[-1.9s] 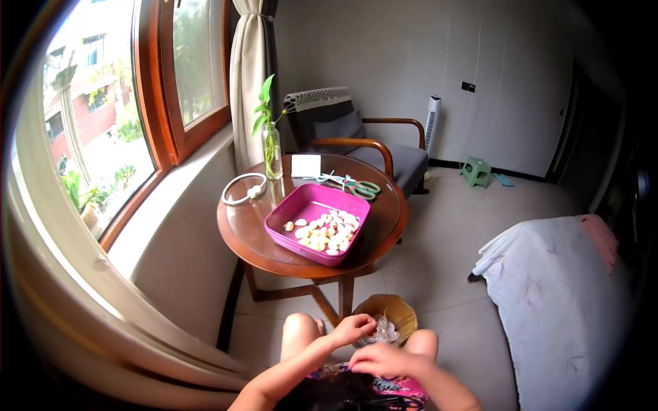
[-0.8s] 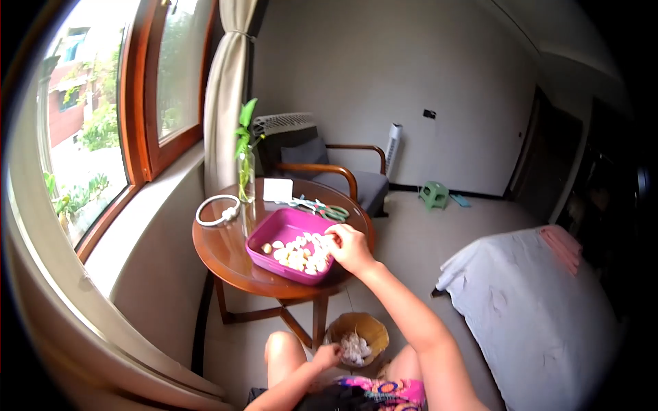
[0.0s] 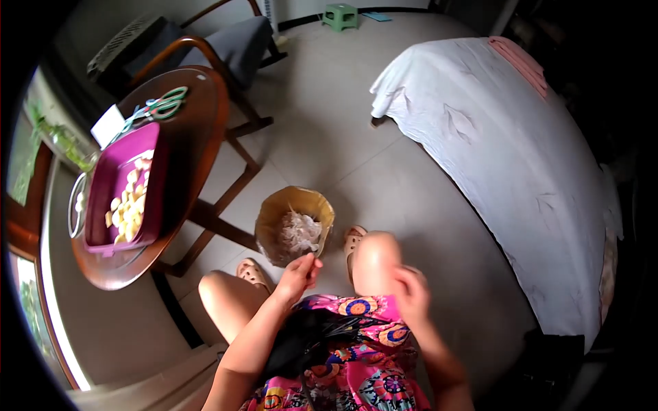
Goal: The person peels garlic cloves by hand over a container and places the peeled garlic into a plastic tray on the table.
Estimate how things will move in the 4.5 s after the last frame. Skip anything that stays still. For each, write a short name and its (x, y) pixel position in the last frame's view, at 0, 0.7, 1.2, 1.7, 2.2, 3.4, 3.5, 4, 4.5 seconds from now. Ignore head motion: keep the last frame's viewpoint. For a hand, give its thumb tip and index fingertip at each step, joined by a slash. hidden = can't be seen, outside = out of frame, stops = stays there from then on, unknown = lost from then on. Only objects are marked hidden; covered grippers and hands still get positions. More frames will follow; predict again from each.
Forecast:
garlic clove: hidden hidden hidden hidden hidden (272, 201) (275, 215) (299, 271) (331, 337)
left hand: (310, 254)/(319, 266) (305, 236)/(311, 242) (290, 280)/(292, 278) (304, 281)/(308, 282) (301, 268)/(310, 260) (273, 204)/(269, 195) (279, 218)/(274, 210) (292, 326)/(287, 319) (335, 344)/(330, 334)
right hand: (398, 279)/(399, 269) (404, 321)/(406, 316) (416, 317)/(415, 310) (352, 327)/(352, 320) (382, 335)/(380, 329) (280, 200)/(277, 208) (285, 214)/(282, 221) (332, 334)/(327, 314) (362, 332)/(361, 326)

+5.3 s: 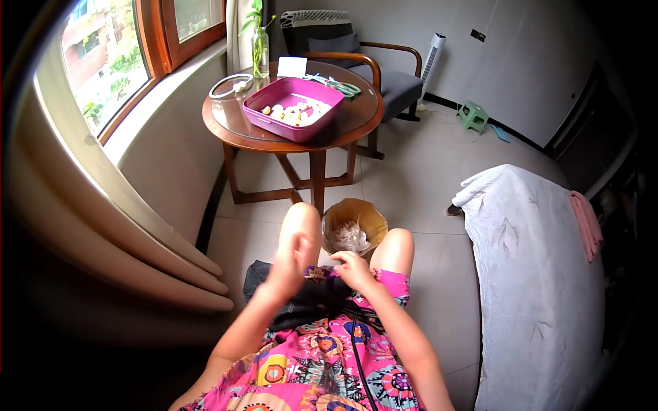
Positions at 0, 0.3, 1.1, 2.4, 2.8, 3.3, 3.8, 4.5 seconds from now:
left hand: (306, 243)/(305, 241) (275, 258)/(270, 261) (280, 238)/(279, 239) (323, 245)/(320, 243) (340, 264)/(334, 268) (336, 250)/(340, 240) (330, 273)/(329, 267) (223, 262)/(229, 268)
right hand: (334, 267)/(334, 258) (316, 278)/(319, 272) (355, 249)/(357, 248) (370, 273)/(377, 274) (361, 284)/(372, 283) (348, 259)/(347, 252) (312, 320)/(310, 310) (271, 294)/(276, 302)

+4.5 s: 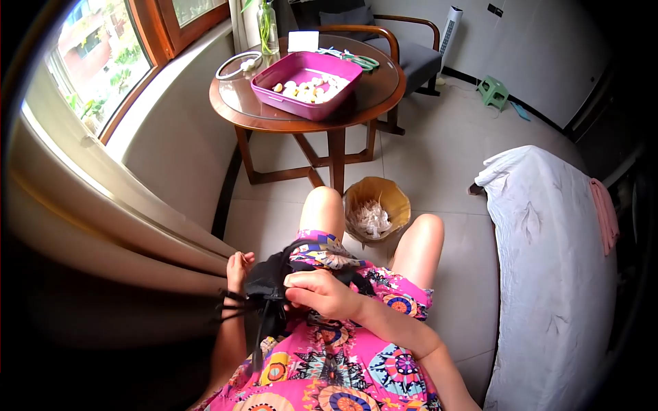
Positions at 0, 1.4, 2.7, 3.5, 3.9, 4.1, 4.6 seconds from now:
garlic clove: hidden hidden (399, 253) (407, 159) (399, 150) (387, 148) (395, 158)
left hand: (239, 250)/(245, 256) (372, 238)/(367, 234) (394, 256)/(397, 247) (405, 164)/(400, 158) (391, 145)/(395, 142) (384, 146)/(390, 143) (395, 161)/(398, 152)
right hand: (289, 295)/(295, 302) (391, 309)/(401, 305) (404, 257)/(397, 255) (409, 162)/(410, 166) (406, 153)/(405, 155) (410, 154)/(408, 157) (405, 161)/(403, 161)

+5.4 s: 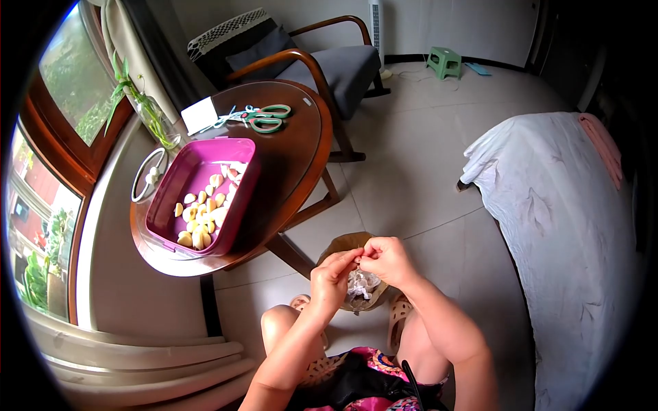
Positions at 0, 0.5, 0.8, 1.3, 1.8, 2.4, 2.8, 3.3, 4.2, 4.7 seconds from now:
garlic clove: (358, 259) (351, 255) (355, 258) (350, 251) (332, 250) (336, 252) (347, 256) (352, 261) (353, 259) (349, 254)
left hand: (353, 264)/(359, 249) (348, 262)/(351, 247) (350, 264)/(355, 250) (348, 257)/(351, 243) (331, 252)/(330, 239) (342, 258)/(335, 247) (349, 261)/(345, 251) (352, 263)/(347, 257) (351, 264)/(349, 254) (346, 258)/(349, 246)
right hand: (361, 258)/(361, 259) (356, 254)/(355, 256) (358, 258)/(360, 261) (360, 251)/(362, 254) (360, 252)/(368, 253) (359, 247)/(358, 245) (355, 253)/(352, 250) (358, 258)/(360, 254) (360, 258)/(360, 258) (361, 252)/(359, 252)

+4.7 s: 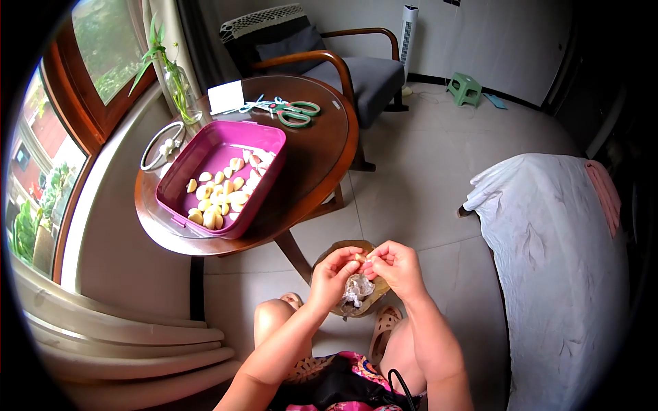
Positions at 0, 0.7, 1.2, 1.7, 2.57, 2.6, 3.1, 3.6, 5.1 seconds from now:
garlic clove: (360, 258) (346, 250) (351, 251) (354, 256) (346, 253) (347, 253) (357, 259) (359, 260) (340, 248)
left hand: (356, 261)/(360, 250) (344, 252)/(350, 242) (347, 255)/(352, 243) (348, 255)/(355, 247) (349, 257)/(349, 242) (350, 257)/(350, 243) (358, 264)/(357, 250) (360, 264)/(359, 252) (340, 249)/(341, 237)

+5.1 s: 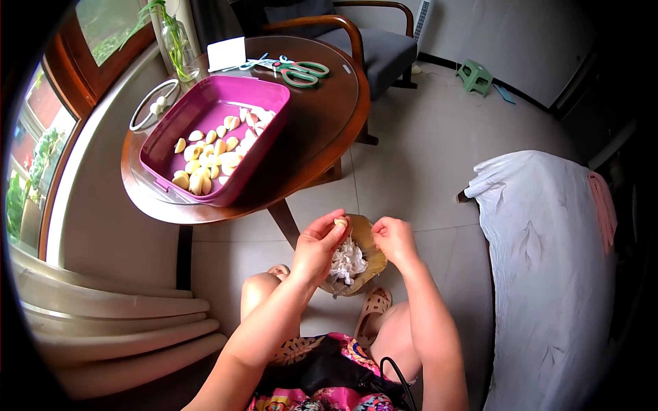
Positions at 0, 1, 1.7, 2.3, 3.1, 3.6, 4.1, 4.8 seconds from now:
garlic clove: (340, 223) (358, 240) (355, 235) (351, 227) (361, 235) (362, 233) (357, 227) (361, 233)
left hand: (340, 224)/(342, 211) (360, 244)/(359, 232) (359, 238)/(358, 226) (351, 230)/(358, 218) (362, 239)/(361, 226) (361, 238)/(362, 224) (357, 231)/(362, 218) (362, 238)/(363, 221)

